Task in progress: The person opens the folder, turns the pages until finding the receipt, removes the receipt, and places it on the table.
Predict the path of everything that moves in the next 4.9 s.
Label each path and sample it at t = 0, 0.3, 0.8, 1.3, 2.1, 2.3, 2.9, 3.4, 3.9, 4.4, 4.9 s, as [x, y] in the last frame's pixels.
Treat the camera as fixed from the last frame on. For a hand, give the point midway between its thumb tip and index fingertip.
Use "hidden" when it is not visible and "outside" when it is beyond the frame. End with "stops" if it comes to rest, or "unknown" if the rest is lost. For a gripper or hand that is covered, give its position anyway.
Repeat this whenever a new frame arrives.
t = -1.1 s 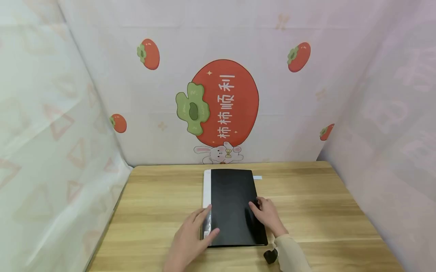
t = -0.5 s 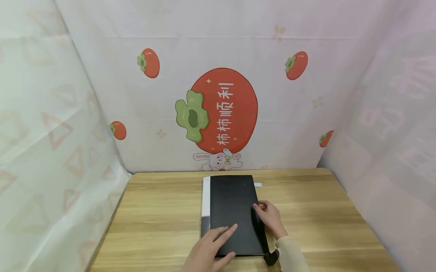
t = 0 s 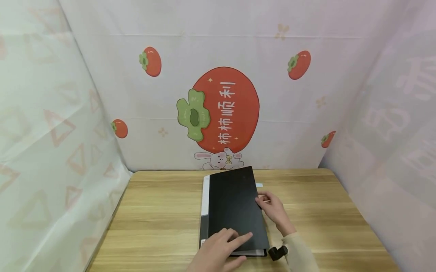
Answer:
black folder: [233, 212] [232, 210] [229, 206] [223, 201] [213, 213] [208, 213] [204, 212] stops
left hand: [250, 249] [258, 241] [257, 232] [244, 226] [211, 218] [200, 217] [174, 218] [158, 221] [139, 227] [131, 233] [134, 236]
right hand: [257, 197] [251, 192] [242, 187] [242, 184] [257, 204] [257, 206] stops

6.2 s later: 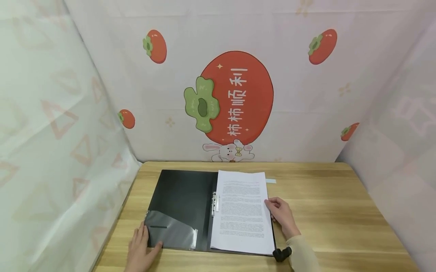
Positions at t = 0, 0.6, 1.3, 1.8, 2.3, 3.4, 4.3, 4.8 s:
printed white page: [242, 210] [242, 210] [241, 209] [240, 209] [239, 209] [234, 210] [232, 211] [224, 209]
left hand: [153, 236] [152, 235] [162, 227] [199, 218] [237, 223] [242, 226] [236, 226] [219, 222]
right hand: [268, 203] [266, 201] [264, 200] [254, 197] [242, 197] [230, 199] [238, 197] [265, 198]

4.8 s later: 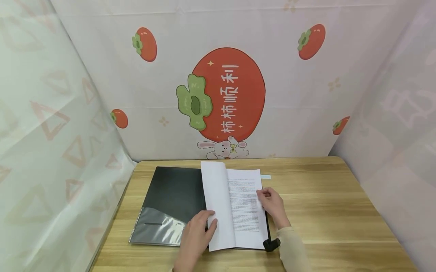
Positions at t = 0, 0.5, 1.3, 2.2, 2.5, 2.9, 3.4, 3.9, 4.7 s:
printed white page: [219, 206] [205, 206] [198, 203] [194, 201] stops
printed white page: [244, 208] [244, 208] [244, 208] [244, 208] [244, 208] [238, 201] stops
left hand: [214, 218] [195, 221] [180, 216] [179, 219] [179, 219] [179, 219] [177, 220] [182, 223] [220, 218]
right hand: [259, 193] [263, 195] [262, 195] [263, 196] [263, 195] [264, 194] [261, 193] [258, 191] [242, 193]

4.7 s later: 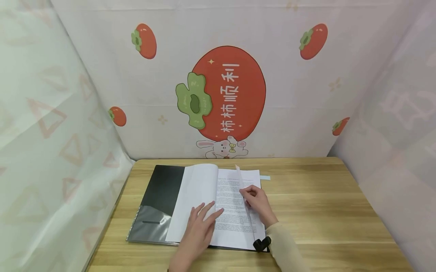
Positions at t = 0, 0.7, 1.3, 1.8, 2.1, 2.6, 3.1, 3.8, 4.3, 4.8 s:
printed white page: [236, 206] [233, 207] [229, 206] [227, 207] [225, 206] [227, 209] [221, 207] [203, 205] [199, 205] [195, 207]
left hand: [218, 219] [236, 220] [236, 224] [234, 226] [233, 227] [229, 224] [217, 221] [193, 219] [184, 218] [180, 219]
right hand: [241, 193] [229, 195] [221, 199] [219, 200] [217, 200] [231, 193] [259, 194] stops

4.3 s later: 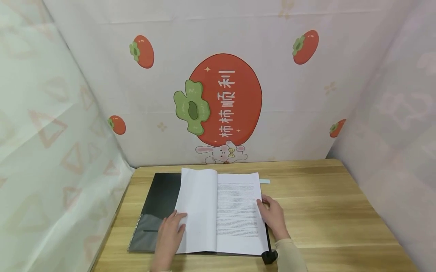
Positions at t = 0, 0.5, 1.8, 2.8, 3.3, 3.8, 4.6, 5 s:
printed white page: [198, 210] [193, 213] [184, 223] stops
printed white page: [240, 212] [240, 212] [235, 211] [234, 212] [233, 213] [230, 216] [221, 221] [219, 224]
left hand: [184, 223] [180, 225] [180, 227] [193, 218] [225, 217] [237, 224] [229, 233] [226, 229]
right hand: [262, 199] [262, 198] [262, 200] [252, 197] [240, 197] [226, 200] [216, 207] [223, 201]

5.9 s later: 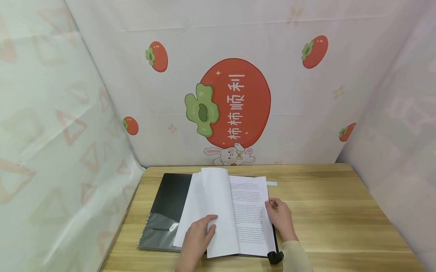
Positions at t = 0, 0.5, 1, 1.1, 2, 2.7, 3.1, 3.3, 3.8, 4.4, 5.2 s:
printed white page: [220, 212] [213, 212] [209, 212] [208, 212] [202, 212] stops
printed white page: [250, 215] [250, 215] [250, 215] [250, 215] [250, 215] [250, 215] [250, 215] [250, 215] [250, 215] [241, 206] [238, 204]
left hand: [216, 224] [206, 225] [201, 225] [200, 225] [189, 224] [187, 225] [187, 226] [188, 227] [191, 226] [191, 224] [208, 216]

